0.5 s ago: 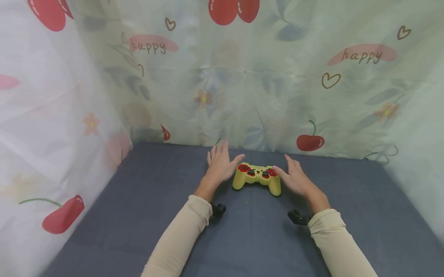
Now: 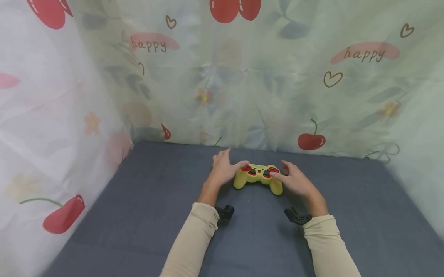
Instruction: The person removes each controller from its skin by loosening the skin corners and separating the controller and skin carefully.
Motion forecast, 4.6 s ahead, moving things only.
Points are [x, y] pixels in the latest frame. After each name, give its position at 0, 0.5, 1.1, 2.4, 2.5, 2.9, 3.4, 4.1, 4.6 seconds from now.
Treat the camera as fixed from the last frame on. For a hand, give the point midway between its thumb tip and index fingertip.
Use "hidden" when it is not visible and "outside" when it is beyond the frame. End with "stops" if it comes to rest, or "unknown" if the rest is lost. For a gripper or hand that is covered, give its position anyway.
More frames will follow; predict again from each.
left hand: [238, 153] [243, 161] [244, 169] [247, 165] [247, 162] [250, 160] [250, 163] [250, 166] [249, 168]
right hand: [274, 165] [270, 169] [270, 170] [271, 166] [270, 165] [268, 167] [265, 169] [260, 175] [260, 175]

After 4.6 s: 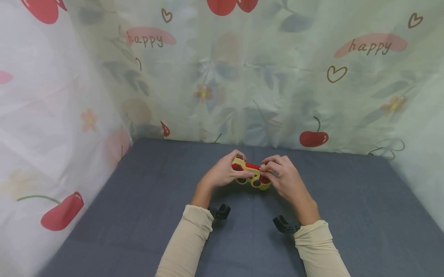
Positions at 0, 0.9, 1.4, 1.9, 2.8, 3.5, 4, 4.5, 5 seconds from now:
yellow silicone controller skin: [251, 175] [255, 176] [258, 178] [260, 180] [258, 179] [254, 177] [253, 176] [257, 168] [254, 170]
left hand: [248, 165] [249, 166] [254, 173] [256, 175] [251, 173] [247, 171] [246, 169] [248, 161] [249, 163]
right hand: [260, 173] [261, 169] [265, 171] [269, 171] [274, 174] [270, 173] [267, 169] [276, 159] [271, 163]

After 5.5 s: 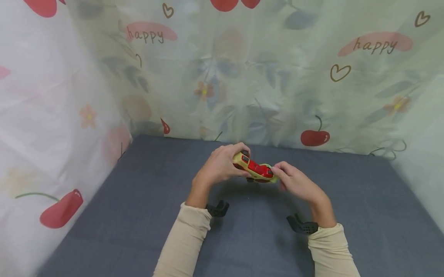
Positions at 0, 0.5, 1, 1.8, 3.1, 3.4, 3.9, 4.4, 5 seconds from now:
red game controller: [255, 168] [252, 170] [255, 170] [256, 167] [253, 151] [249, 147] [254, 149] [258, 156] [264, 160]
yellow silicone controller skin: [255, 174] [251, 176] [253, 177] [255, 173] [256, 155] [253, 151] [256, 153] [260, 162] [264, 165]
left hand: [249, 165] [246, 166] [248, 168] [250, 164] [244, 146] [241, 144] [245, 146] [251, 152] [256, 155]
right hand: [271, 171] [267, 173] [268, 172] [277, 170] [281, 153] [285, 150] [281, 154] [281, 150] [274, 158]

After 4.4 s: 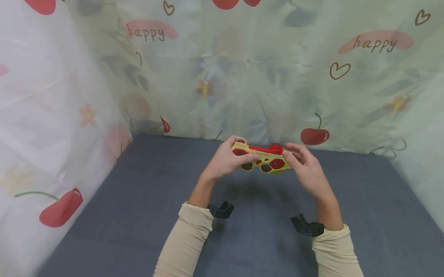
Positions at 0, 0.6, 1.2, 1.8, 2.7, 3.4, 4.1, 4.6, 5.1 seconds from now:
red game controller: [259, 155] [265, 158] [270, 164] [269, 166] [272, 168] [272, 173] [273, 173] [280, 170] [284, 166]
yellow silicone controller skin: [260, 160] [265, 163] [269, 170] [269, 171] [273, 173] [272, 177] [273, 177] [280, 174] [283, 170]
left hand: [251, 150] [257, 153] [256, 157] [258, 161] [257, 156] [257, 159] [256, 159] [256, 156] [257, 152]
right hand: [282, 148] [274, 157] [279, 158] [278, 160] [277, 163] [278, 166] [282, 161] [291, 158] [290, 161]

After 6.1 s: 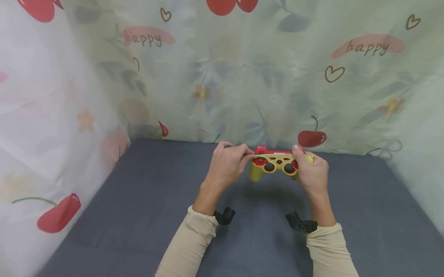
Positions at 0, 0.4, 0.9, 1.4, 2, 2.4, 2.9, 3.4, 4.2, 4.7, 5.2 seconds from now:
red game controller: [278, 158] [279, 156] [281, 155] [279, 155] [279, 154] [275, 157] [265, 152] [258, 149] stops
yellow silicone controller skin: [278, 164] [279, 161] [281, 161] [280, 161] [279, 161] [276, 164] [266, 159] [258, 156] [261, 158] [258, 157] [257, 160]
left hand: [253, 155] [254, 156] [257, 160] [257, 161] [256, 160] [262, 156] [257, 152] [248, 150] [249, 150] [249, 149] [251, 152]
right hand: [292, 156] [291, 153] [292, 151] [292, 150] [291, 149] [287, 150] [283, 147] [277, 158] [282, 165] [278, 155] [265, 160]

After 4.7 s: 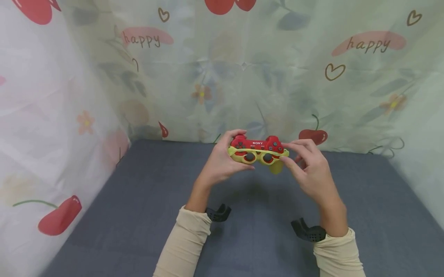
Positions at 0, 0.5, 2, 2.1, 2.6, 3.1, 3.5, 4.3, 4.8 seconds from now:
red game controller: [257, 148] [257, 151] [258, 148] [257, 147] [252, 141] [257, 145] [264, 153] stops
yellow silicone controller skin: [259, 157] [257, 159] [256, 156] [255, 156] [254, 149] [258, 155] [263, 162] stops
left hand: [249, 149] [251, 152] [251, 148] [250, 147] [245, 143] [249, 147] [255, 153] [257, 161] [256, 163]
right hand: [279, 154] [265, 160] [264, 159] [264, 158] [268, 156] [275, 153] [273, 156] stops

